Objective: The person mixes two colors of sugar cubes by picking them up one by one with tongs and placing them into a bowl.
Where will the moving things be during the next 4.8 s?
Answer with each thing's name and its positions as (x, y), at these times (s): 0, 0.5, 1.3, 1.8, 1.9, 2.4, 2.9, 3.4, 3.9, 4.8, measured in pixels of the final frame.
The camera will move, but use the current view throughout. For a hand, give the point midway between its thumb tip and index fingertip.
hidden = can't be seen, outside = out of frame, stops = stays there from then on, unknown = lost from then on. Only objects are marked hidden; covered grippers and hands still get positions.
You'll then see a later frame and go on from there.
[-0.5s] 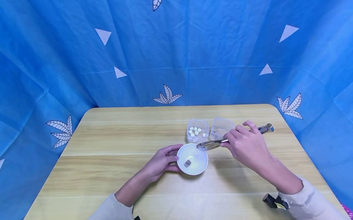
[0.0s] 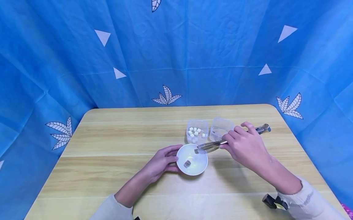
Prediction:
metal tongs: (234, 139) (243, 131) (248, 119) (245, 120) (244, 119) (239, 118) (236, 116) (234, 115) (231, 114) (225, 113)
brown sugar cube: (196, 151) (190, 160) stops
right hand: (221, 142) (229, 133) (236, 121) (233, 123) (233, 123) (231, 123) (231, 122) (230, 117) (228, 115) (221, 115)

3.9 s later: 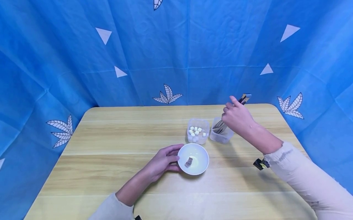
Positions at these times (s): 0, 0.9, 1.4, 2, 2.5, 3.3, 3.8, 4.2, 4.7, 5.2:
metal tongs: (232, 114) (226, 113) (229, 114) (233, 114) (240, 113) (244, 115) (234, 126) (229, 131) (237, 125) (245, 113)
brown sugar cube: hidden hidden hidden hidden (216, 128) (212, 129) (201, 143) (199, 147) (194, 156) (194, 156)
right hand: (229, 115) (222, 115) (225, 116) (228, 115) (235, 114) (233, 117) (223, 129) (218, 134) (225, 128) (234, 117)

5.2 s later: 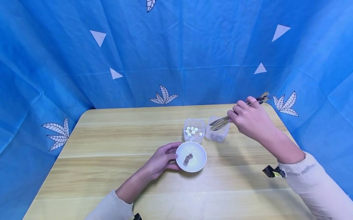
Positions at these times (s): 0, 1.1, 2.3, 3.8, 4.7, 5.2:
metal tongs: (239, 112) (234, 117) (233, 118) (242, 118) (235, 128) (226, 136)
brown sugar cube: hidden hidden hidden hidden (200, 139) (195, 151)
right hand: (228, 116) (225, 124) (225, 123) (232, 123) (220, 132) (213, 140)

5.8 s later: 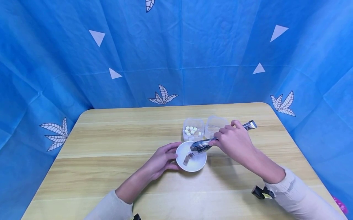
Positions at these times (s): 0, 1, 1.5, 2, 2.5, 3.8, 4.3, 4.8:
metal tongs: (223, 136) (241, 116) (244, 115) (242, 117) (240, 119) (241, 118) (243, 118) (242, 123)
brown sugar cube: (195, 153) (192, 161) stops
brown sugar cube: hidden hidden hidden hidden hidden (213, 130) (213, 129) (206, 133)
right hand: (212, 143) (227, 119) (231, 119) (230, 123) (228, 125) (230, 124) (230, 120) (226, 125)

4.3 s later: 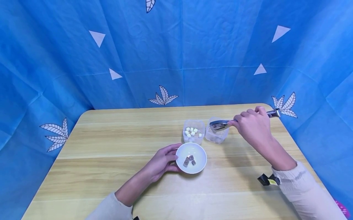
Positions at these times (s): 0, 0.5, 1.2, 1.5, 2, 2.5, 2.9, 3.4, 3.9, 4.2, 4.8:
metal tongs: (244, 120) (242, 125) (228, 138) (229, 137) (243, 124) (243, 120) (241, 121) stops
brown sugar cube: (213, 130) (206, 135) (196, 151) (196, 163) stops
right hand: (231, 121) (227, 127) (214, 140) (215, 139) (228, 126) (230, 122) (229, 127) stops

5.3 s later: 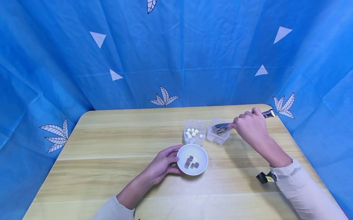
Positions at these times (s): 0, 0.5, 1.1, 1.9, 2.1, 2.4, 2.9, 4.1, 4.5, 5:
metal tongs: (243, 122) (246, 123) (251, 123) (242, 130) (238, 132) (232, 135) (230, 138) (245, 121) (248, 118) (244, 118)
brown sugar cube: (216, 132) (216, 132) (217, 132) (208, 141) (204, 144) (200, 149) (199, 152) (194, 161) stops
right hand: (233, 128) (233, 125) (237, 124) (227, 131) (224, 134) (219, 138) (216, 141) (231, 123) (235, 122) (233, 125)

